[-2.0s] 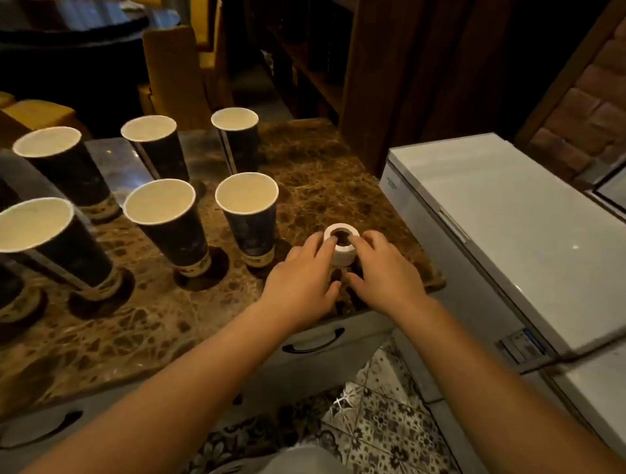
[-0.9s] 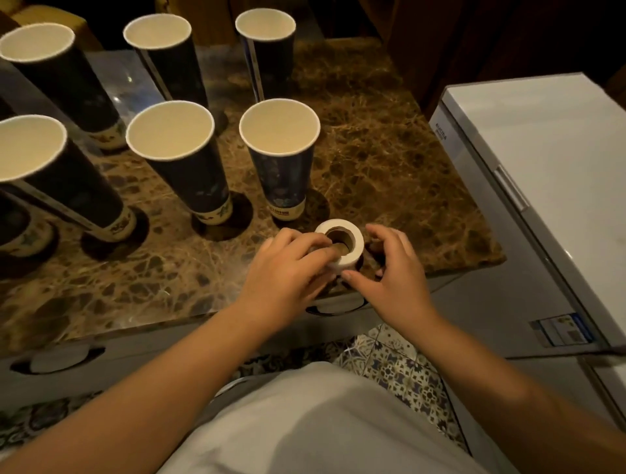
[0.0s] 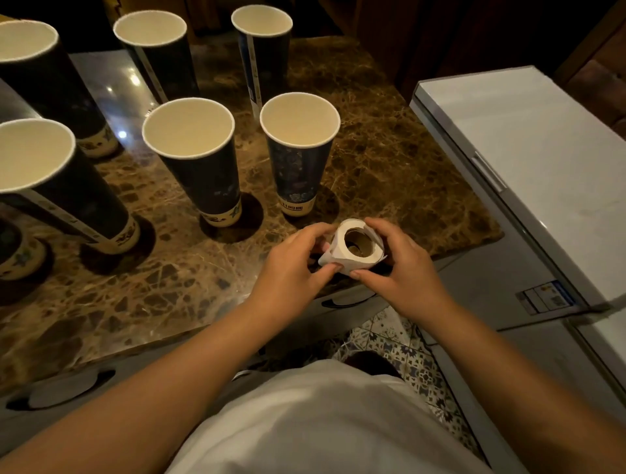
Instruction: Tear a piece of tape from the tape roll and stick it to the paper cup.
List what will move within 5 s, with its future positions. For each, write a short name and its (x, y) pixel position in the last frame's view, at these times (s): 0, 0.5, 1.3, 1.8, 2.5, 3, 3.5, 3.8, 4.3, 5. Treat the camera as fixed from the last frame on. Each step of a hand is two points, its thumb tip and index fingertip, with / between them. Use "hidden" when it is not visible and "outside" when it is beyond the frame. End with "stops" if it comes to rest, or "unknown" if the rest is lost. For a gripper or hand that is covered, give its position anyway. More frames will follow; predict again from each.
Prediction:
small white tape piece: hidden hidden hidden hidden (368, 213) (341, 229) (308, 249) (297, 251) (210, 252) outside
left hand: (338, 266)/(333, 224) (327, 252)/(333, 223) (345, 250)/(347, 243) (332, 245)/(343, 247) (316, 242)/(323, 239) (314, 216)/(318, 238) (295, 243)/(296, 253) (283, 245)/(285, 254) (206, 262)/(203, 264) outside
right hand: (350, 273)/(363, 221) (362, 257)/(362, 254) (363, 227)/(364, 212) (339, 250)/(339, 244) (383, 209)/(377, 217) (338, 231)/(344, 234) (322, 227)/(311, 221) (302, 248)/(306, 253) (223, 256)/(214, 243) outside

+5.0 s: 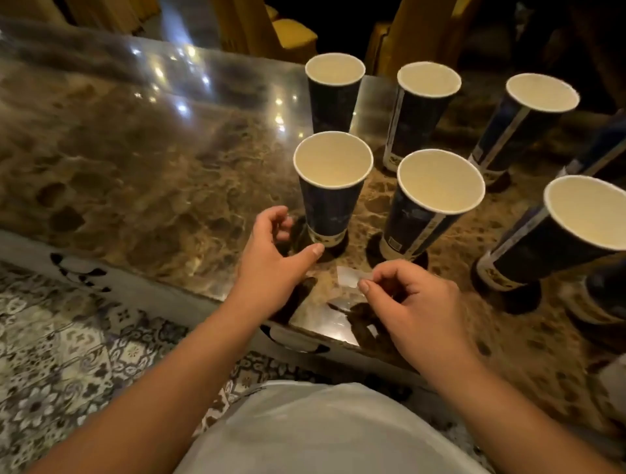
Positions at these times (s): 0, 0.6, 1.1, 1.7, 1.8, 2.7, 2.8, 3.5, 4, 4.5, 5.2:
blue paper cup: (331, 190) (312, 196) (289, 236) (300, 241) (304, 240) (310, 178) (309, 177) (304, 194) stops
small white tape piece: (352, 278) (338, 260) (305, 260) (299, 274) (301, 276) (300, 214) stops
left hand: (319, 246)/(292, 209) (323, 225)/(314, 205) (285, 255)/(291, 236) (288, 272)/(300, 236) (295, 270)/(302, 235) (290, 212)/(289, 177) (289, 210)/(289, 178) (275, 257)/(267, 213) (407, 357)/(404, 284) outside outside
right hand: (362, 282)/(363, 283) (342, 264)/(346, 267) (300, 261)/(311, 269) (300, 268)/(317, 242) (301, 273)/(320, 236) (313, 212)/(325, 180) (313, 210)/(324, 178) (306, 266)/(331, 223) (406, 355)/(429, 300) outside outside

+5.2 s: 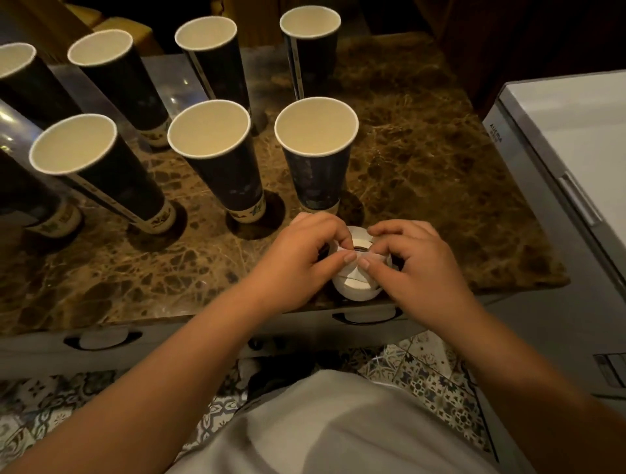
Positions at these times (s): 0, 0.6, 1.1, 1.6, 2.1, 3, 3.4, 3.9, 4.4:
small white tape piece: hidden hidden hidden hidden (356, 231) (353, 235) (352, 236) (276, 253) (142, 274)
left hand: (355, 254)/(350, 251) (346, 252)/(358, 249) (347, 233)/(352, 234) (346, 239)/(353, 240) (343, 228)/(352, 225) (360, 205)/(366, 234) (336, 226)/(340, 240) (273, 254)/(267, 246) (138, 283)/(128, 286)
right hand: (357, 259)/(361, 260) (376, 232)/(388, 206) (358, 244)/(362, 235) (346, 241)/(347, 237) (376, 226)/(375, 234) (387, 225)/(390, 242) (378, 226)/(376, 208) (286, 253)/(285, 253) (156, 272)/(138, 264)

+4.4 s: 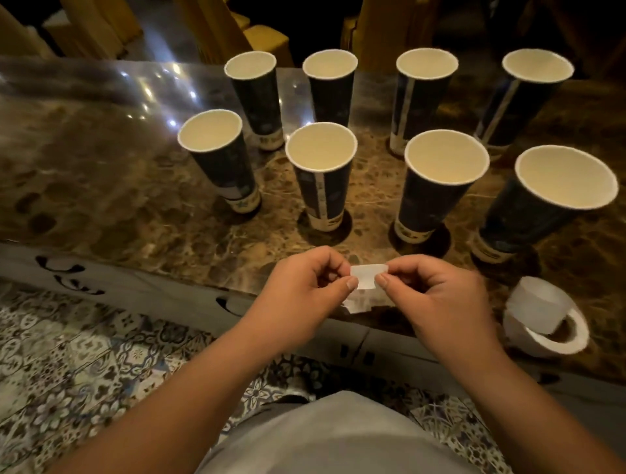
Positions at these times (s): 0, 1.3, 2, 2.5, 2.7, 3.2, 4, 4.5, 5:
blue paper cup: (323, 177) (309, 188) (311, 203) (308, 204) (306, 204) (311, 188) (312, 170) stops
small white tape piece: (368, 275) (336, 215) (320, 221) (321, 227) (313, 231) (309, 228) (310, 208) stops
left hand: (356, 281)/(354, 282) (303, 202)/(319, 197) (305, 219)/(320, 211) (311, 234)/(319, 213) (304, 237)/(320, 214) (304, 221)/(306, 192) (301, 200)/(300, 166) (298, 237)/(295, 199) (312, 291)/(320, 238)
right hand: (378, 276)/(378, 267) (336, 215)/(344, 216) (313, 215)/(325, 219) (311, 219)/(336, 212) (306, 223)/(328, 204) (316, 221)/(331, 188) (320, 205)/(331, 170) (316, 239)/(340, 200) (310, 294)/(354, 241)

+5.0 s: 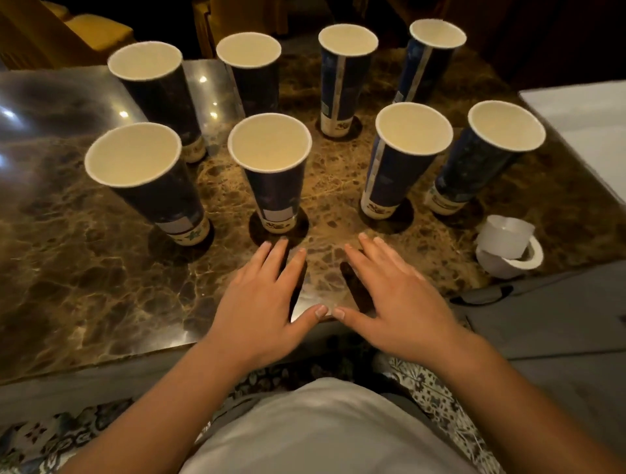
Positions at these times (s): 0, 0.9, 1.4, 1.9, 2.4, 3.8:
white tape roll: (509, 251) (515, 244) (561, 249) (563, 247) (580, 241) (602, 235)
left hand: (326, 301)/(303, 243) (508, 246)/(503, 225) (544, 234)/(538, 213) (556, 224)/(569, 225) (569, 215)/(568, 220) (568, 210)/(547, 195)
right hand: (331, 305)/(346, 234) (514, 249)/(517, 239) (569, 219)/(583, 213) (565, 208)/(577, 180) (574, 215)/(564, 207) (619, 195)/(599, 203)

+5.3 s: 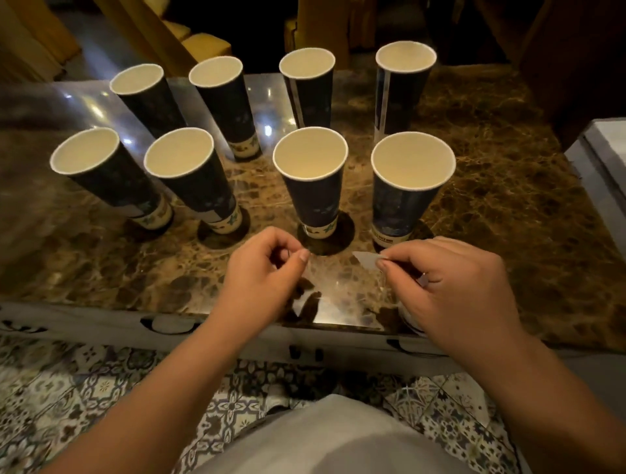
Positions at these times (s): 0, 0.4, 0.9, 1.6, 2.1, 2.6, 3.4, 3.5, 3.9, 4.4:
blue paper cup: (313, 182) (317, 182) (279, 203) (274, 236) (272, 233) (273, 234) (294, 185) stops
small white tape piece: (368, 260) (326, 263) (316, 247) (298, 256) (298, 256) (295, 262) (298, 227) (297, 223) stops
left hand: (307, 253)/(305, 251) (324, 234)/(288, 180) (301, 237)/(287, 210) (267, 244)/(293, 239) (281, 259)/(290, 236) (275, 267)/(296, 237) (285, 223)/(277, 188) (285, 220)/(276, 184) (286, 223)/(277, 190) (282, 248)/(269, 212)
right hand: (382, 259)/(381, 261) (337, 264)/(335, 263) (319, 248)/(312, 246) (293, 253)/(299, 259) (289, 255)/(296, 261) (285, 261)/(298, 230) (305, 218)/(313, 195) (305, 216)/(311, 189) (301, 221)/(308, 193) (295, 252)/(326, 199)

